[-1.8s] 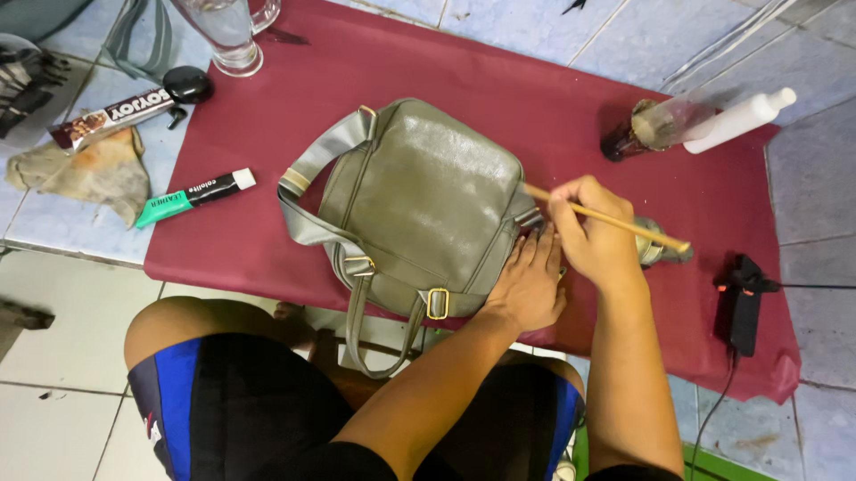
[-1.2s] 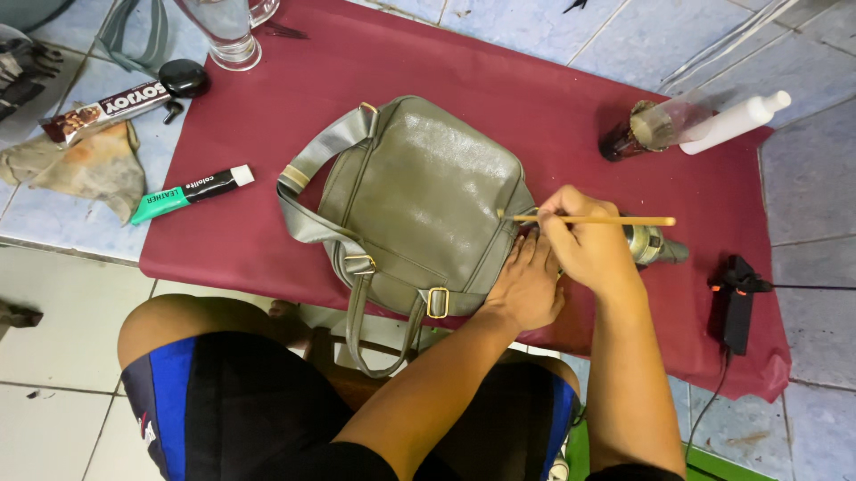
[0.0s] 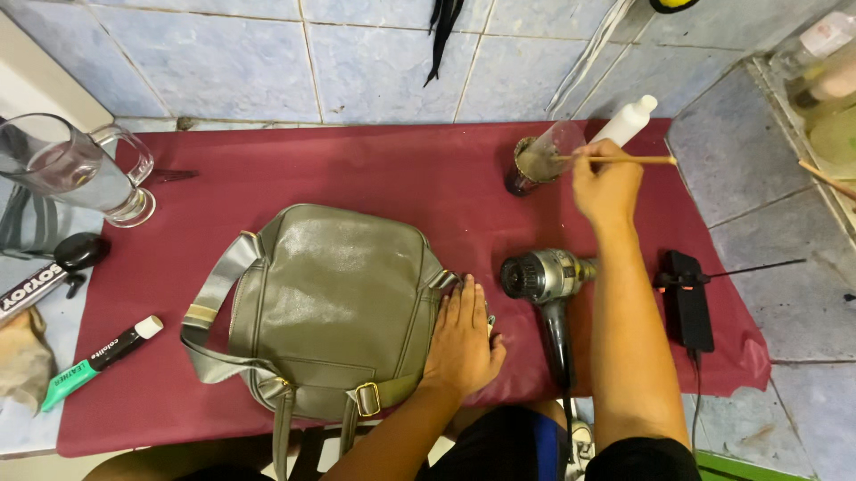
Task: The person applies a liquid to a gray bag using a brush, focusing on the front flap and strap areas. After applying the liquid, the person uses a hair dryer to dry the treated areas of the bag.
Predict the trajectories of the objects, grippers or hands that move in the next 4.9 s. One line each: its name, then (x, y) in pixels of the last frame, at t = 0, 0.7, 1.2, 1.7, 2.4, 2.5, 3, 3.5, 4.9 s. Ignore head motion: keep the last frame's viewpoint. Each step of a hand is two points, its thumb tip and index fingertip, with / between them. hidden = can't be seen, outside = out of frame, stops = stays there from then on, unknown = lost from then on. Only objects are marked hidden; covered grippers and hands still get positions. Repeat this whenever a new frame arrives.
wooden paintbrush: (610, 159) (633, 249) (498, 331) (498, 366) (488, 374) (489, 391) (495, 382) (482, 382) (505, 370)
left hand: (499, 343)/(479, 286) (499, 340)/(479, 286) (505, 341)/(482, 291) (503, 329)/(483, 287) (498, 314)/(487, 285) (498, 312)/(486, 283) (499, 318)/(489, 284) stops
right hand: (583, 154)/(578, 156) (584, 213)/(575, 220) (452, 316)/(448, 320) (445, 365)/(440, 372) (449, 361)/(441, 367) (441, 383)/(437, 394) (445, 370)/(441, 379) (438, 376)/(428, 383) (465, 343)/(460, 348)

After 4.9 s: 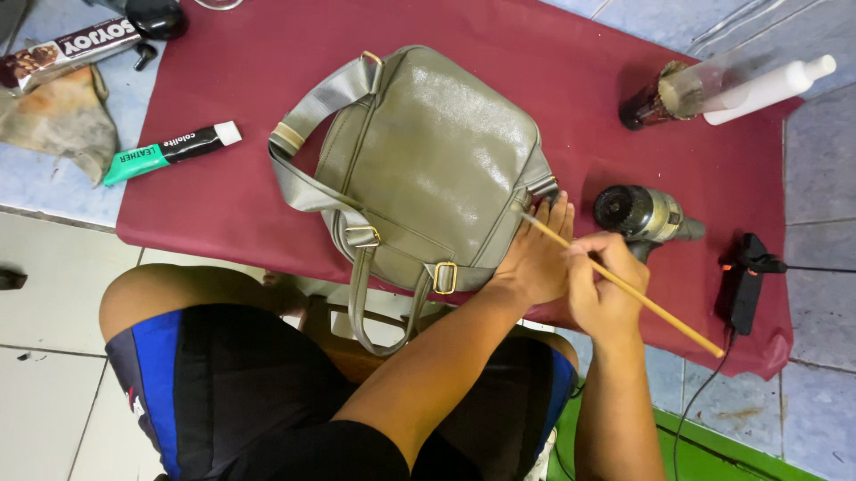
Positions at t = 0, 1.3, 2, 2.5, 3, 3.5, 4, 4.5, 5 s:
wooden paintbrush: (618, 281) (577, 278) (599, 277) (625, 181) (618, 154) (646, 181) (616, 219) (619, 221) (625, 215)
left hand: (573, 244)/(571, 203) (580, 242)/(570, 203) (572, 246)/(575, 207) (576, 267)/(576, 208) stops
right hand: (578, 245)/(572, 248) (545, 242)/(540, 247) (572, 239)/(567, 241) (573, 164)/(576, 166) (573, 148)/(578, 158) (586, 167)/(594, 172) (568, 205)/(572, 208) (570, 199)/(568, 200) (579, 194)/(575, 193)

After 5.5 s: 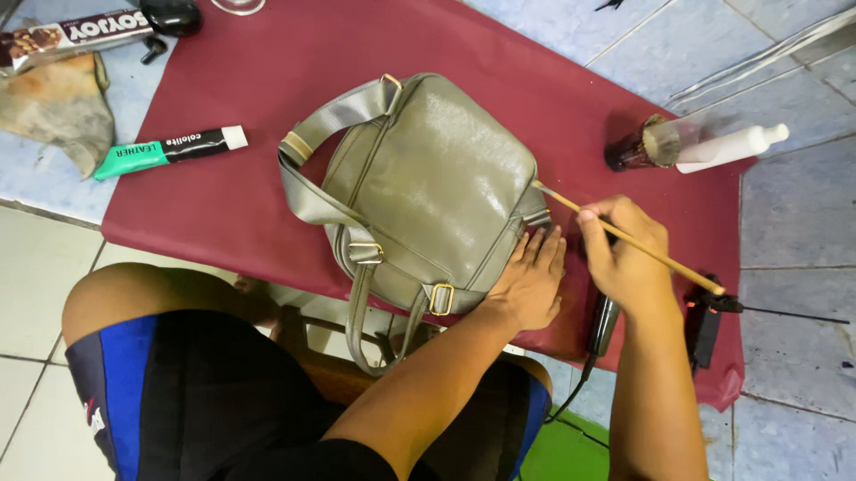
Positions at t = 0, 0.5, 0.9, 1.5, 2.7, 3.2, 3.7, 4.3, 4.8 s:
wooden paintbrush: (629, 238) (632, 221) (606, 226) (619, 266) (619, 233) (634, 241) (606, 254) (631, 257) (639, 228)
right hand: (586, 213)/(584, 216) (580, 204)/(577, 202) (564, 214)/(559, 211) (568, 248)/(563, 247) (577, 210)/(578, 211) (579, 217)/(587, 224) (559, 232)/(560, 233) (586, 228)/(587, 234) (584, 208)/(587, 216)

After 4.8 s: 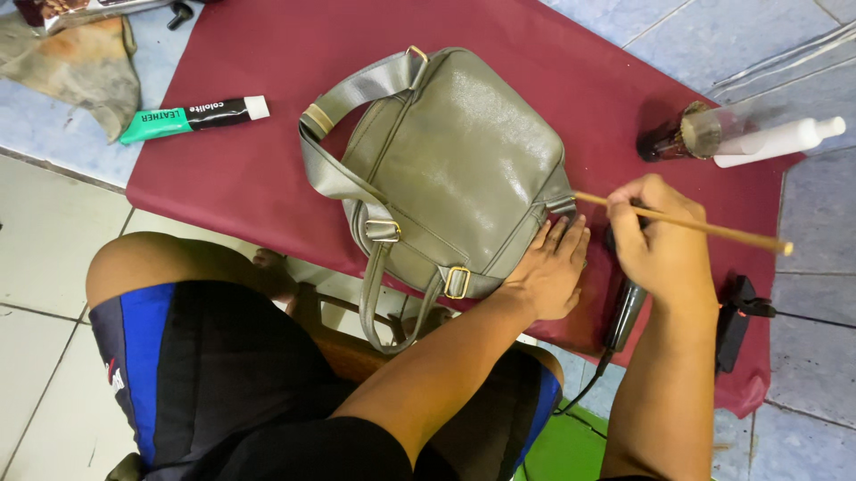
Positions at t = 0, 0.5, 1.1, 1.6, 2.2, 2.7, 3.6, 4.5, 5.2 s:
wooden paintbrush: (678, 222) (641, 246) (620, 282) (613, 327) (612, 324) (609, 337) (595, 355) (738, 332) (782, 141)
gray leather backpack: (453, 172) (453, 172) (453, 172) (453, 172) (464, 184) (482, 167) (479, 164) (478, 165) (477, 176)
left hand: (577, 290)/(588, 230) (578, 289)/(584, 231) (581, 275)/(583, 228) (574, 266)/(584, 230) (552, 337)/(561, 292) (478, 296)/(491, 263) (476, 323)/(467, 329) (450, 348)/(464, 329) (446, 360)/(469, 329)
right hand: (619, 198)/(621, 206) (598, 209)/(595, 215) (582, 246)/(577, 254) (557, 296)/(550, 311) (569, 296)/(561, 306) (574, 304)/(564, 310) (557, 316)/(548, 327) (714, 298)/(716, 304) (757, 126)/(750, 130)

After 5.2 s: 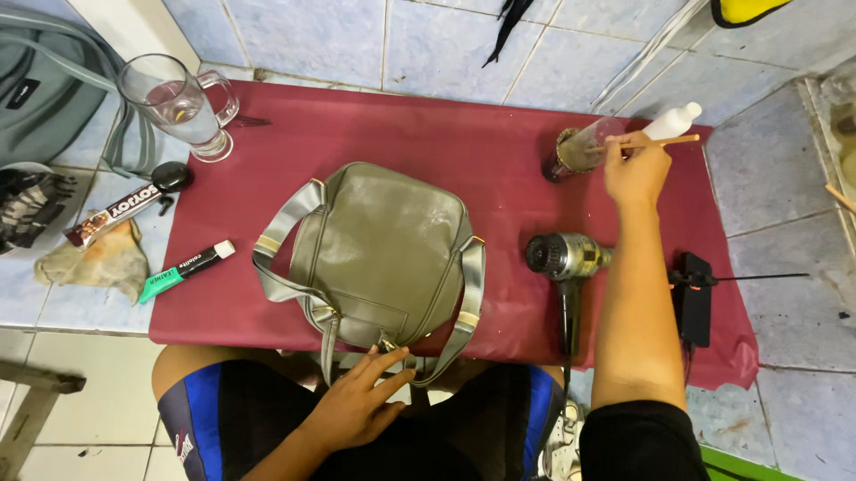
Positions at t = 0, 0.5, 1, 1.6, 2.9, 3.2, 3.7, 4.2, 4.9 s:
wooden paintbrush: (639, 144) (656, 160) (670, 217) (512, 341) (496, 315) (461, 314) (462, 330) (461, 347) (459, 372)
gray leather backpack: (383, 254) (381, 254) (379, 254) (359, 244) (343, 249) (340, 251) (340, 250) (344, 249) (349, 250)
right hand: (614, 139)/(613, 143) (641, 144)/(639, 147) (662, 195)/(662, 203) (478, 329)/(475, 341) (462, 302)/(467, 312) (425, 300)/(436, 315) (421, 307)/(429, 326) (423, 328)/(430, 338) (419, 342)/(427, 359)

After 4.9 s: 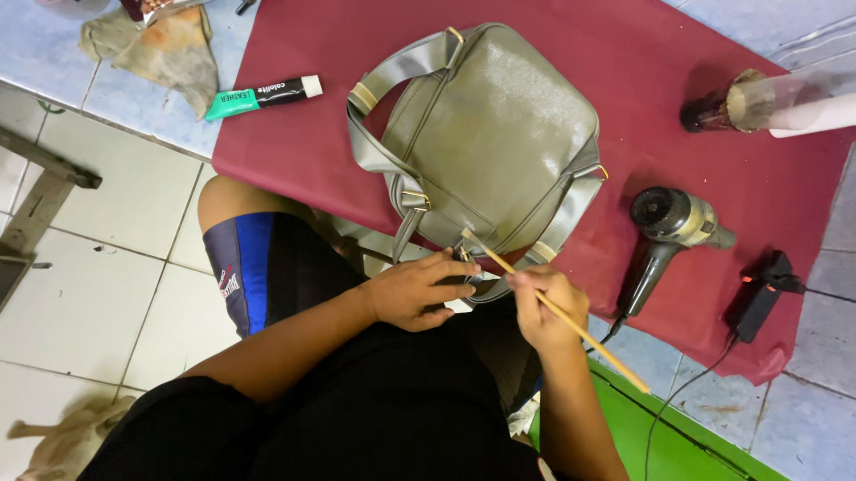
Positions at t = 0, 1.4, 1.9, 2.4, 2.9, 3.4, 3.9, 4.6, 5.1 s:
wooden paintbrush: (556, 310) (554, 340) (572, 333) (583, 327) (574, 272) (563, 271) (535, 263) (538, 263) (615, 286)
gray leather backpack: (488, 139) (495, 139) (496, 141) (491, 140) (490, 141) (487, 141) (474, 139) (468, 138) (476, 139)
left hand: (455, 313)/(473, 293) (456, 312)/(475, 293) (457, 314)/(477, 295) (457, 315)/(478, 293) (448, 240)/(461, 196) (404, 241)/(409, 215) (403, 255)/(404, 226) (397, 257)/(401, 230) (385, 213)/(367, 167)
right hand: (520, 266)/(521, 285) (533, 299)/(529, 316) (549, 294)/(543, 308) (565, 282)/(554, 299) (549, 238)/(544, 253) (538, 236)/(529, 241) (490, 229)/(500, 241) (487, 237)/(497, 248) (571, 238)/(570, 247)

